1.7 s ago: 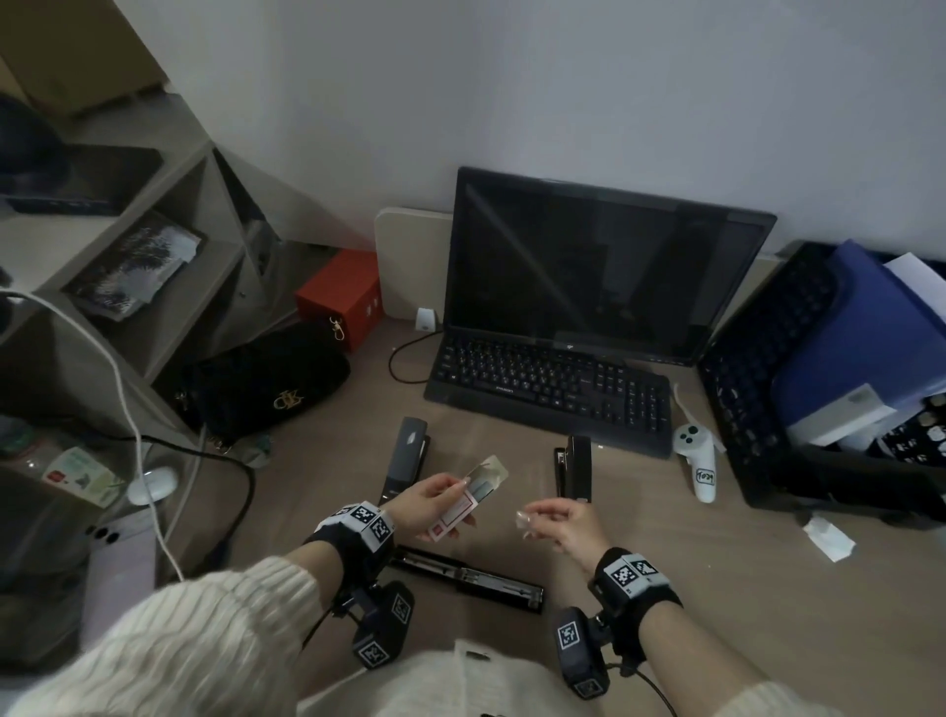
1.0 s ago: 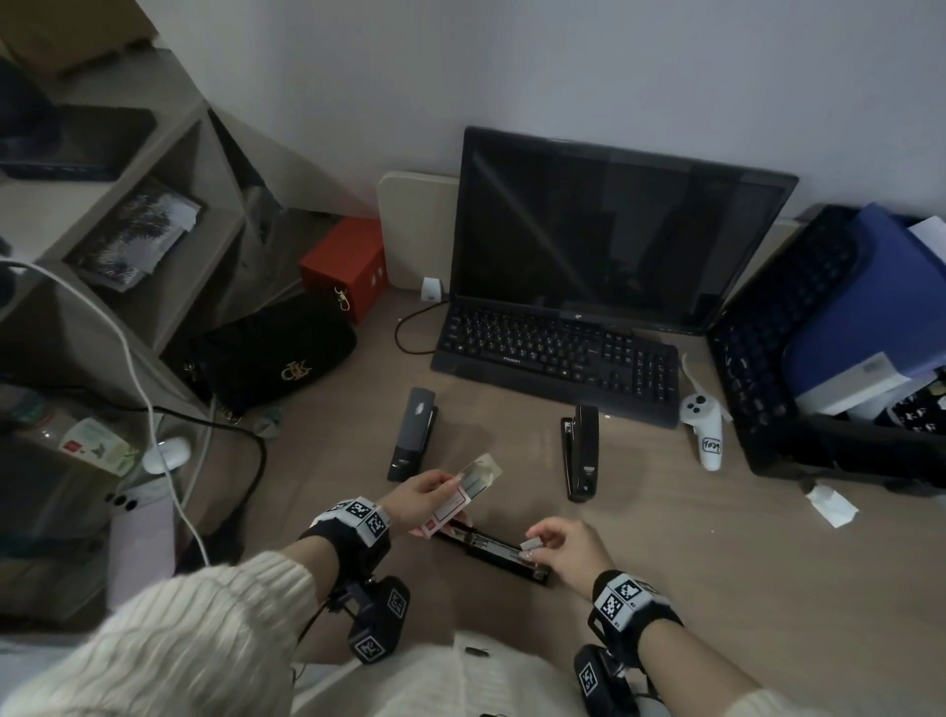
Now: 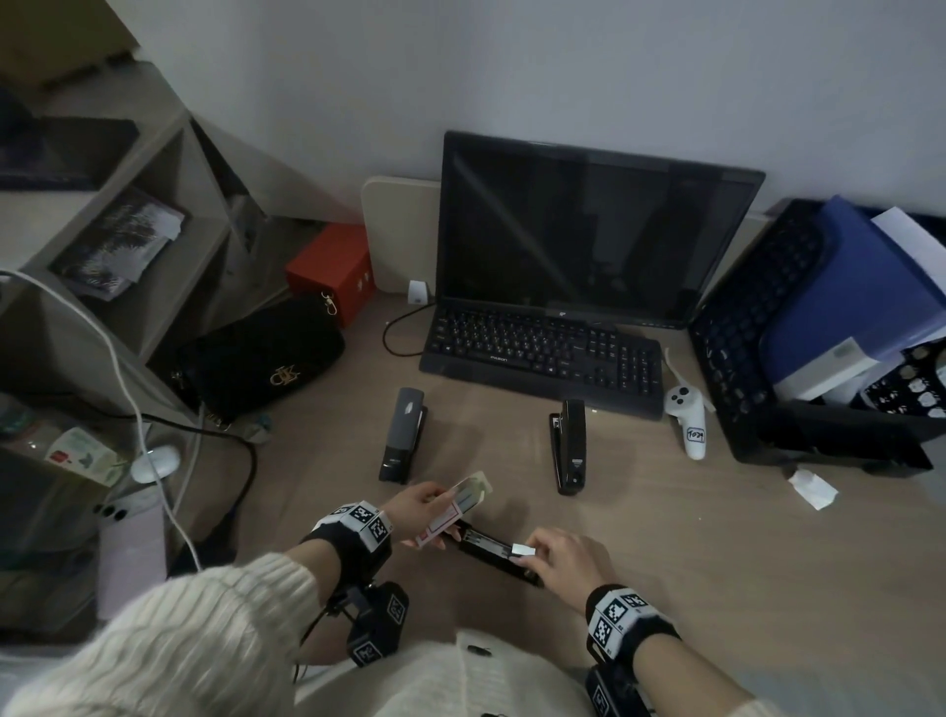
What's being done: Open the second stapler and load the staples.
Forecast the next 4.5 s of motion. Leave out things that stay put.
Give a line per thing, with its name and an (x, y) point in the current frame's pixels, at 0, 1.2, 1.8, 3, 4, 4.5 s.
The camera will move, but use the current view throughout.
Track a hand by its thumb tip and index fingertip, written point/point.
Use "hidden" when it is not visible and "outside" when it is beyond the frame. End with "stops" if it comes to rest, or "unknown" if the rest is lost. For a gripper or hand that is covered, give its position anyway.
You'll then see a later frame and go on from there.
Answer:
small black stapler: (485, 548) (482, 544) (474, 536) (478, 534) (474, 540) (470, 527)
red and white staple box: (451, 510) (453, 510) (454, 500) (476, 496) (503, 469) (503, 469)
left hand: (457, 491)/(454, 505) (460, 489)/(456, 503) (459, 481)/(455, 490) (501, 463)/(489, 468) (409, 555)/(408, 517) (421, 535)/(410, 524)
right hand: (515, 554)/(529, 556) (504, 561)/(529, 554) (519, 541)/(512, 531) (482, 507)/(481, 472) (517, 556)/(529, 526) (516, 543)/(526, 519)

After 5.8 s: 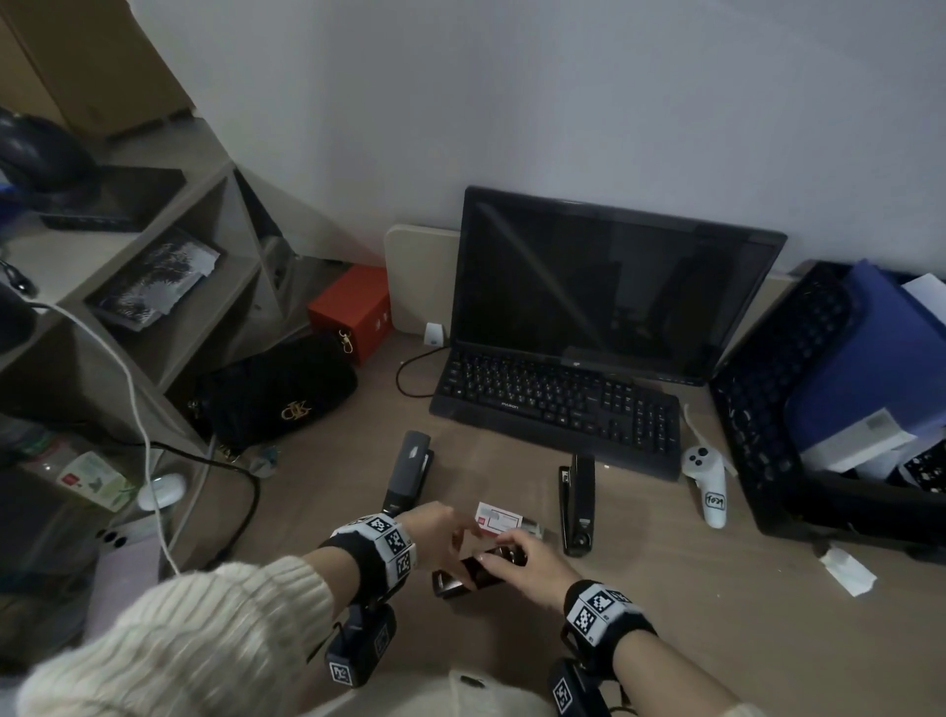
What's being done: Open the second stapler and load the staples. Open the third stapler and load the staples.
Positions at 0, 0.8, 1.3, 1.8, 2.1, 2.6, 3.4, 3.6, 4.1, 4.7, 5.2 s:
small black stapler: (479, 571) (484, 507) (586, 463) (626, 523) (613, 512) stops
grey stapler: (408, 472) (408, 472) (408, 472) (408, 472) (408, 472) (414, 462) (469, 486) (481, 518) (476, 543) (462, 559) (466, 565)
left hand: (475, 581)/(479, 535) (503, 518)/(481, 505) (514, 538)/(504, 462) (475, 486)/(477, 464) (464, 475)/(468, 459) (432, 473)/(408, 421) (471, 484)/(479, 437) (479, 521)/(488, 473) (463, 536)/(470, 509) (395, 566)/(412, 534) (396, 572)/(410, 538)
right hand: (477, 556)/(490, 546) (481, 487)/(507, 472) (564, 455)/(575, 458) (624, 492)/(618, 529) (627, 484)/(620, 523) (629, 480)/(629, 470) (521, 470)/(533, 448) (515, 490)/(510, 487) (528, 524)/(517, 528) (541, 552)/(534, 558) (549, 566)/(549, 561)

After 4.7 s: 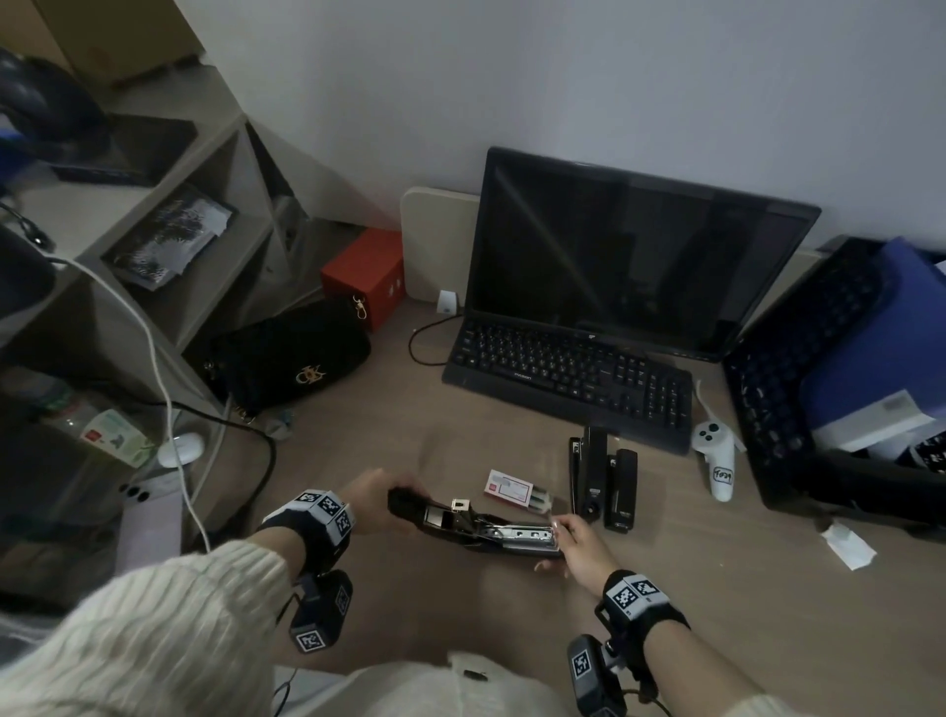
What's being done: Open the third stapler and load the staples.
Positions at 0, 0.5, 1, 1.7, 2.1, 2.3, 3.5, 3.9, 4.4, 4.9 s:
red and white staple box: (516, 491) (516, 491) (516, 491) (515, 487) (507, 428) (488, 425) (490, 438) (490, 444) (475, 443) (475, 449)
strip of staples: hidden hidden hidden hidden hidden hidden hidden (521, 454) (553, 464) (534, 535)
left hand: (410, 529)/(427, 499) (411, 535)/(424, 502) (468, 466)/(443, 505) (467, 462)/(471, 463) (491, 397)/(471, 405) (506, 408)/(494, 428) (509, 424)/(509, 434) (505, 434)/(510, 439) (487, 425)/(483, 437) (487, 435)/(482, 445)
right hand: (552, 520)/(544, 526) (559, 534)/(557, 530) (553, 524)/(550, 519) (525, 502)/(541, 490) (515, 452)/(523, 437) (502, 447)/(509, 423) (527, 430)/(525, 456) (525, 441)/(528, 465) (555, 465)/(554, 471) (530, 528)/(533, 510)

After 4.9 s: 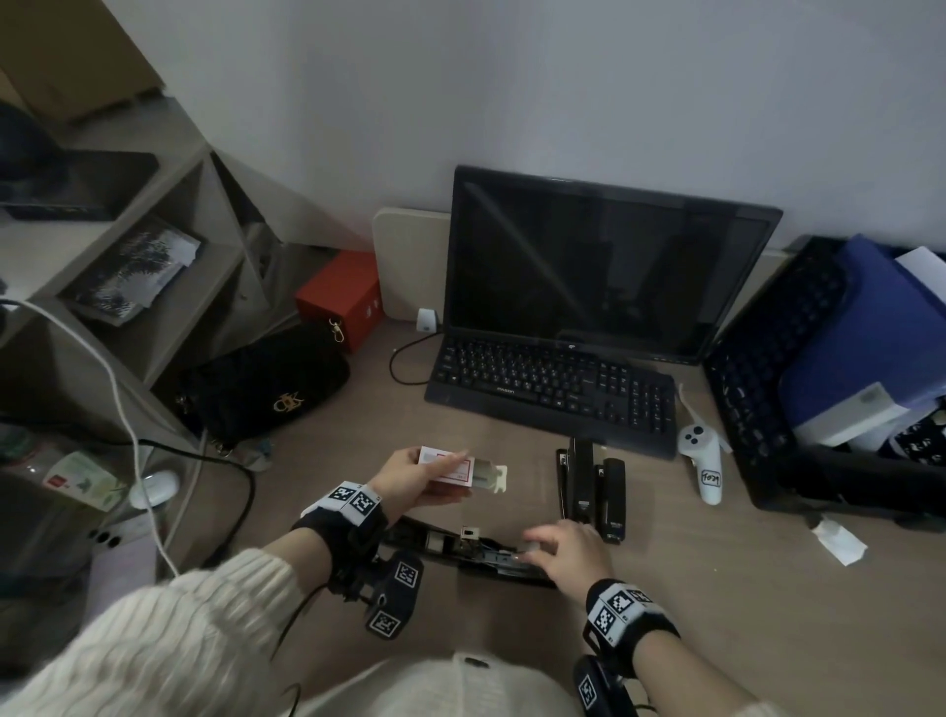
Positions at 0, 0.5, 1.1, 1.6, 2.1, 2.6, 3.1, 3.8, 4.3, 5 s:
red and white staple box: (457, 469) (455, 469) (454, 469) (455, 470) (455, 469) (456, 470) (455, 472) (461, 472) (475, 460) (491, 473)
left hand: (468, 453)/(464, 464) (465, 452)/(461, 463) (465, 451)/(460, 464) (467, 454)/(461, 466) (465, 453)/(461, 465) (467, 455)/(461, 465) (468, 456)/(463, 468) (477, 461)/(465, 468) (492, 448)/(482, 456) (513, 461)/(501, 471)
right hand: (518, 546)/(521, 527) (514, 555)/(513, 538) (515, 557)/(509, 540) (502, 566)/(508, 540) (524, 565)/(516, 550) (518, 568)/(504, 555) (510, 564)/(496, 557) (507, 482)/(519, 475) (498, 477)/(505, 469) (509, 484)/(519, 491)

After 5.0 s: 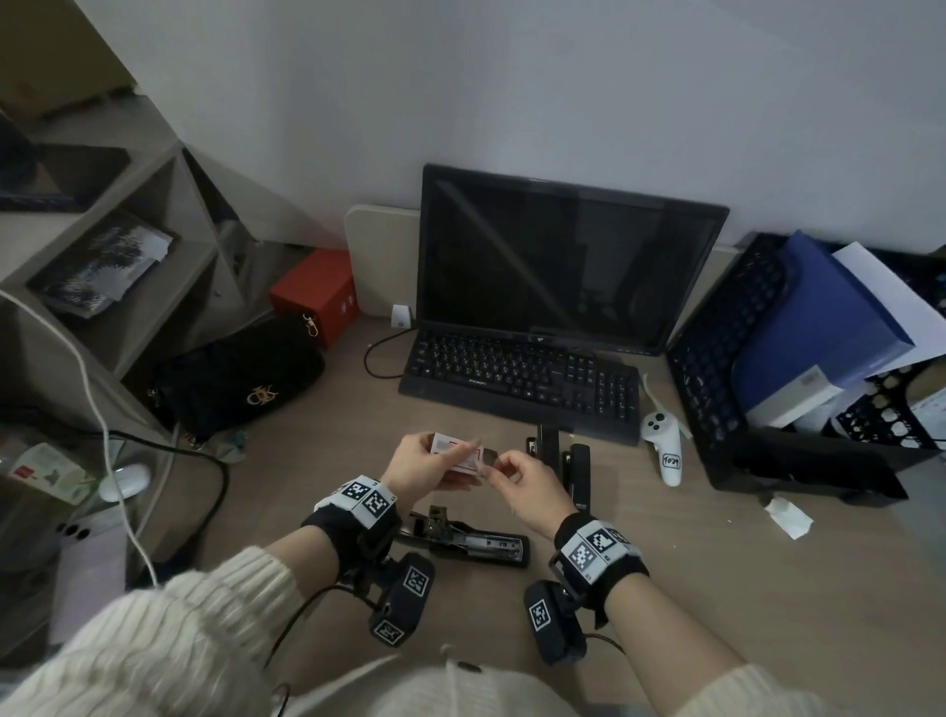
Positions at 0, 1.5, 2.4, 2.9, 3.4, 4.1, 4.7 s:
red and white staple box: (460, 454) (435, 469) stops
strip of staples: (486, 463) (505, 537) (501, 539) (502, 540) (504, 540) (496, 543) (496, 547)
left hand: (479, 442)/(470, 454) (446, 453)/(435, 465) stops
right hand: (476, 463)/(487, 472) (507, 538)/(501, 529) (517, 539)/(500, 538) (516, 537)/(499, 530) (521, 533)/(501, 526) (499, 540)/(499, 537) (499, 548)/(501, 552)

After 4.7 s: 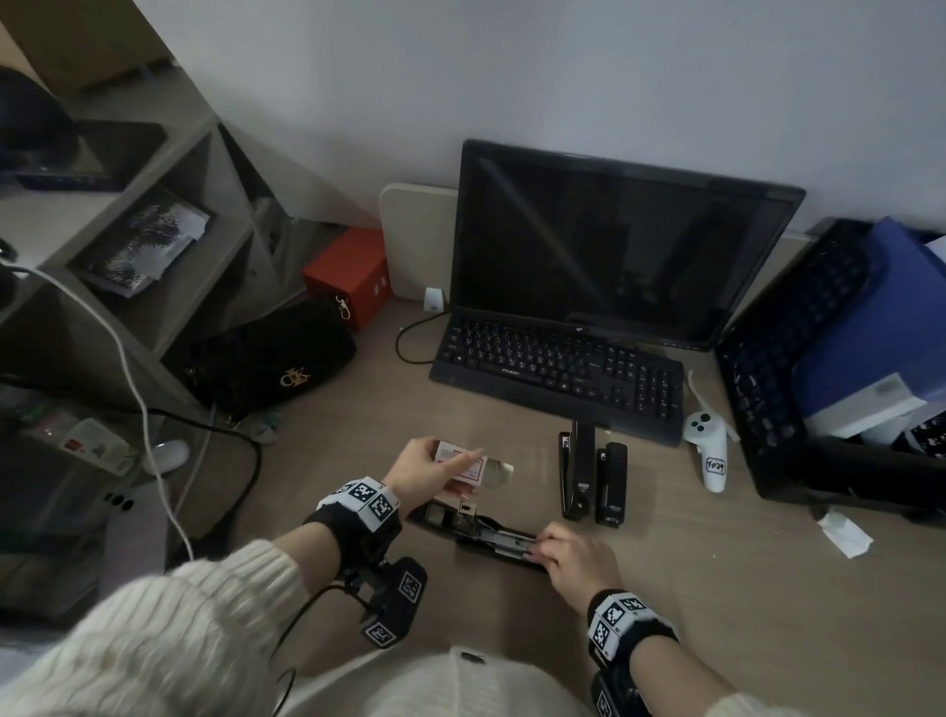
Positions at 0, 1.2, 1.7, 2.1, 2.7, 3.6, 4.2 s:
red and white staple box: (469, 466) (473, 461) (489, 462) (523, 466) (519, 451) (519, 471) (519, 471)
left hand: (484, 452)/(471, 460) (488, 448)/(476, 456) (510, 445)/(500, 463) (483, 430)/(481, 442) (471, 420)/(475, 431) (426, 523)/(436, 484) (408, 525)/(424, 509)
right hand: (526, 548)/(528, 550) (516, 520)/(530, 492) (498, 485)/(505, 449) (519, 480)/(534, 487) (513, 465)/(531, 457) (520, 570)/(524, 520) (516, 560)/(524, 520)

